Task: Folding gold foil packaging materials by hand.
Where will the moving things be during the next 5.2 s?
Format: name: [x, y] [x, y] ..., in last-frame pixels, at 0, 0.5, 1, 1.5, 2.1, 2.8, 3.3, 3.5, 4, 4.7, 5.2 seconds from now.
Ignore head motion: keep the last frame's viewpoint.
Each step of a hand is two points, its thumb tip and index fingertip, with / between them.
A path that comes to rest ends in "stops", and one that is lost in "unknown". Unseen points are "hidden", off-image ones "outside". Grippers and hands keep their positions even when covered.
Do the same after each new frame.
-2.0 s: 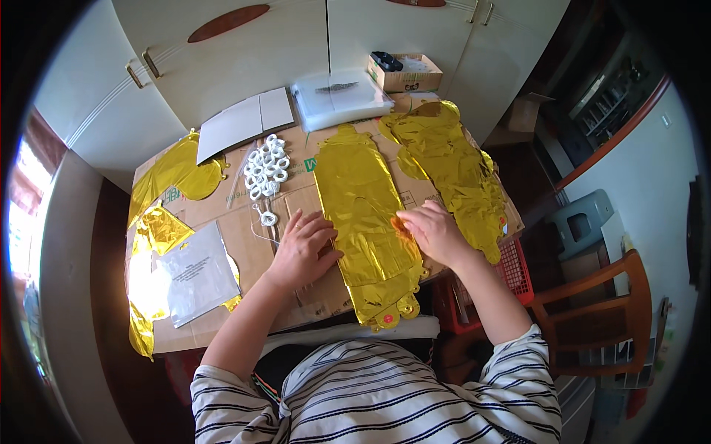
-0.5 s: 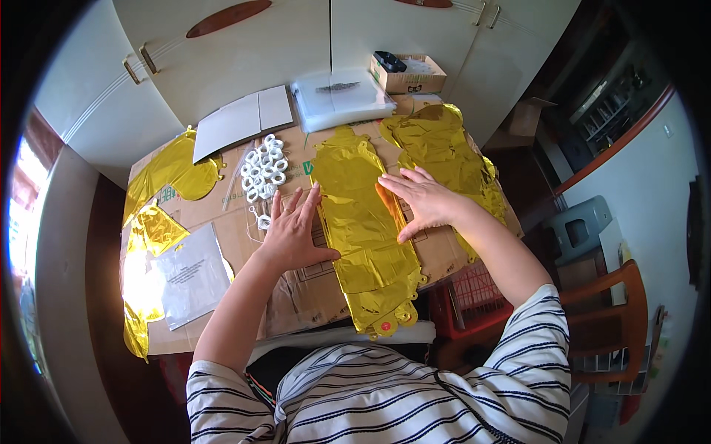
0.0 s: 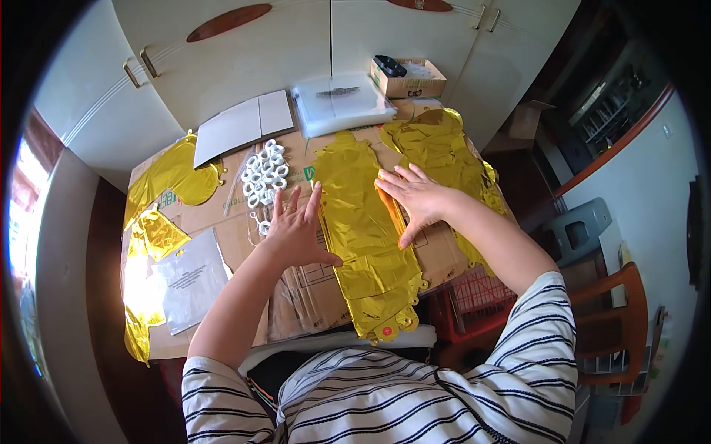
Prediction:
long folded gold foil balloon: [362, 233] [363, 233] [362, 233] [364, 234] [361, 236] [365, 239] [366, 249] [370, 262] [367, 257] [367, 252] [367, 248]
left hand: [339, 264]/[314, 184] [338, 265]/[316, 183] [338, 265]/[320, 192] [335, 259]/[325, 195] [342, 281]/[344, 268] [341, 284]/[343, 270] [342, 300]/[344, 286] [349, 317]/[348, 302] [346, 317]/[348, 306] [347, 326]/[350, 311] [344, 323]/[349, 311]
right hand: [406, 249]/[379, 179] [405, 249]/[378, 178] [401, 247]/[392, 201] [403, 261]/[396, 245] [404, 261]/[395, 245] [424, 294]/[426, 306] [392, 330]/[383, 325] [389, 348]/[379, 341] [418, 297]/[410, 298] [406, 304]/[401, 301] [407, 303]/[403, 298]

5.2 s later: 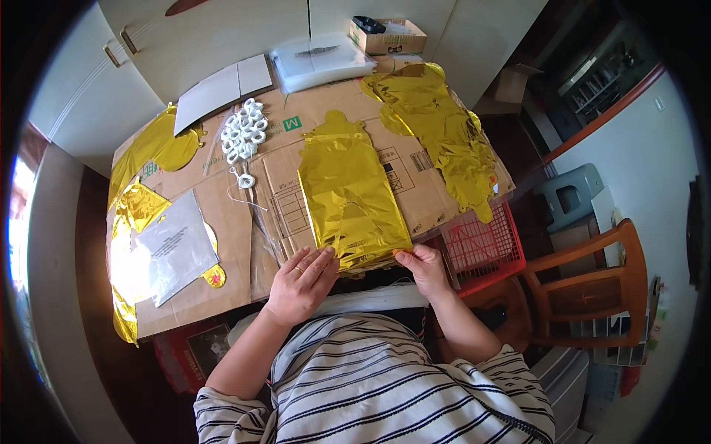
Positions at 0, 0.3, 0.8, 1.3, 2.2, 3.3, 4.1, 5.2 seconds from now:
long folded gold foil balloon: [351, 196] [351, 196] [349, 196] [348, 195] [346, 195] [343, 194] [345, 199] [346, 145]
left hand: [332, 277]/[336, 262] [331, 275]/[335, 263] [331, 277]/[337, 265] [330, 274]/[335, 265] [327, 275]/[333, 263] [327, 275]/[331, 266] [329, 278]/[334, 274] [300, 218]/[304, 214]
right hand: [397, 254]/[393, 250] [398, 254]/[393, 251] [397, 254]/[394, 251] [398, 252]/[397, 249] [401, 258]/[405, 244] [399, 249]/[396, 240] [401, 251]/[399, 246] [407, 193]/[401, 182]

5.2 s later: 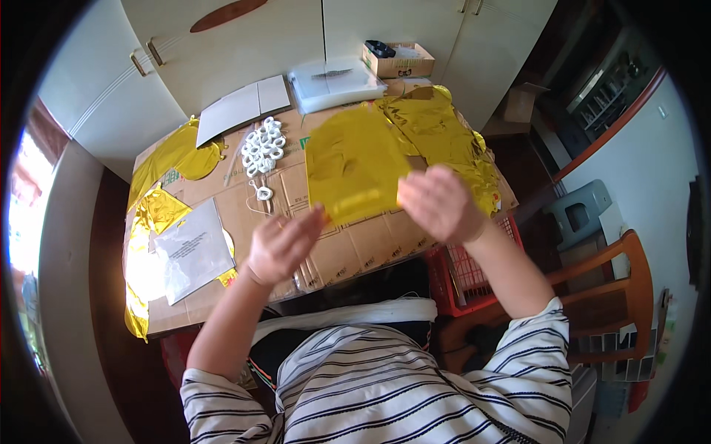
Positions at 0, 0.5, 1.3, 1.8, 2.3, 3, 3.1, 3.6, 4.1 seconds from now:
long folded gold foil balloon: [355, 163] [349, 200] stops
left hand: [313, 228]/[317, 224] [328, 279]/[334, 264] [339, 261]/[332, 229] [332, 260]/[320, 229] [338, 270]/[339, 257] [337, 280]/[341, 266] [338, 281]/[341, 266] [337, 281]/[341, 267] [370, 265]/[382, 231]
right hand: [411, 207]/[404, 196] [401, 248]/[398, 242] [398, 249]/[393, 243] [397, 247]/[391, 241] [397, 249]/[392, 241] [407, 254]/[401, 246] [407, 254]/[403, 245] [409, 257]/[403, 246] [420, 251]/[415, 239]

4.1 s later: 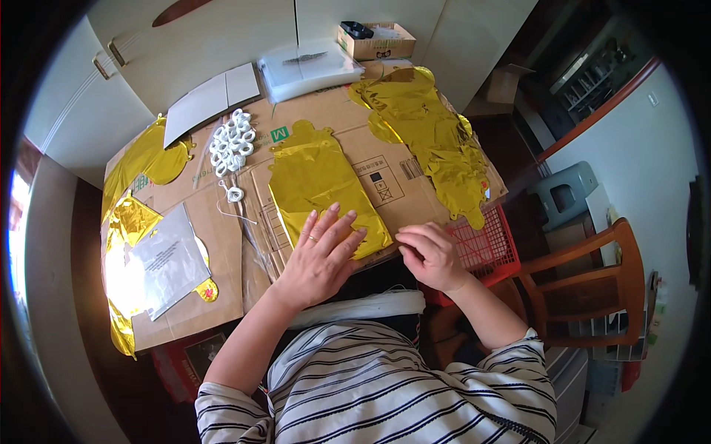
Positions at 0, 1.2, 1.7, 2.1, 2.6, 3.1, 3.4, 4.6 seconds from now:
left hand: [353, 264]/[364, 228] [366, 275]/[375, 235] stops
right hand: [406, 246]/[400, 235] [385, 239]/[385, 242] [387, 244]/[393, 247] [390, 242]/[395, 246] [387, 242]/[389, 245] [387, 246]/[391, 250] [387, 246]/[391, 248] [390, 238]/[378, 223]

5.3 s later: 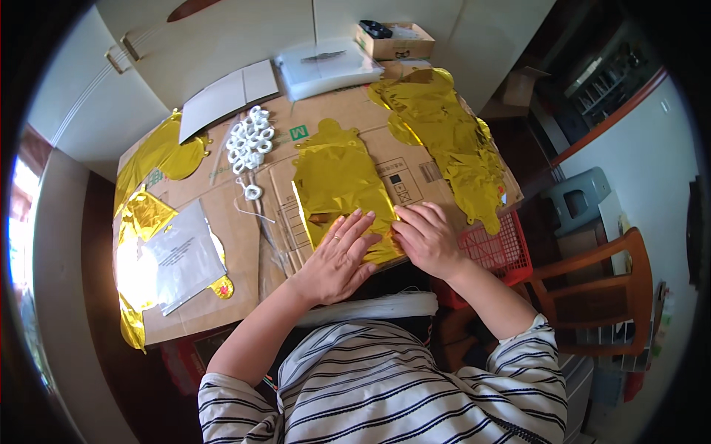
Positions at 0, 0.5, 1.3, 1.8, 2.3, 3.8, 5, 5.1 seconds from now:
long folded gold foil balloon: [343, 194] [342, 201] [343, 200] [342, 197] [341, 196] [342, 203] [348, 212] [348, 213]
left hand: [370, 265]/[377, 235] [324, 269]/[321, 255] [322, 264]/[313, 226] [352, 262]/[346, 219] [349, 267]/[325, 215] [315, 288]/[317, 272] [328, 296]/[344, 296] [335, 294]/[350, 294]
right hand: [399, 235]/[399, 224] [398, 236]/[394, 216] [398, 236]/[382, 202] [398, 237]/[382, 202] [362, 257]/[354, 210] [410, 241]/[414, 230] [371, 288]/[361, 278] [373, 290]/[361, 280]

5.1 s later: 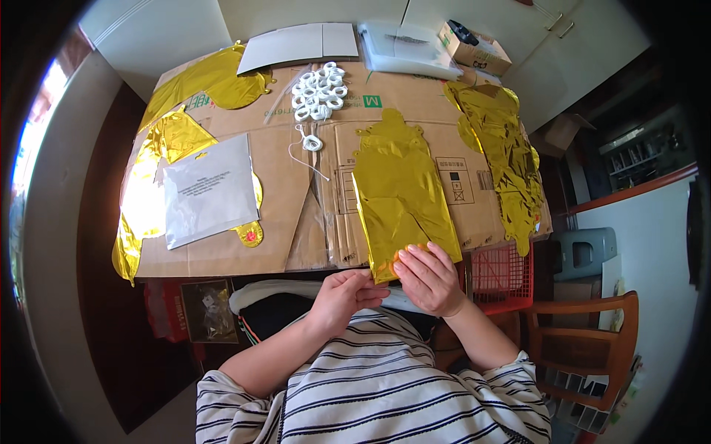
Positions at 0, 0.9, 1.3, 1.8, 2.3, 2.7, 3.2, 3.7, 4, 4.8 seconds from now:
left hand: [364, 271]/[378, 275] [373, 264]/[385, 271] [375, 265]/[384, 273] [374, 266]/[380, 273] [374, 265]/[377, 275] [375, 264]/[378, 278] [377, 267]/[381, 275] [382, 271]/[385, 274] [381, 271]/[384, 276] [373, 263]/[379, 275]
right hand: [405, 276]/[398, 263] [422, 263]/[407, 275] [420, 263]/[406, 276] [409, 270]/[399, 276] [392, 274]/[380, 272] [390, 276]/[379, 274] [391, 274]/[379, 272] [390, 277]/[379, 275] [389, 277]/[378, 275] [379, 276]/[369, 273]

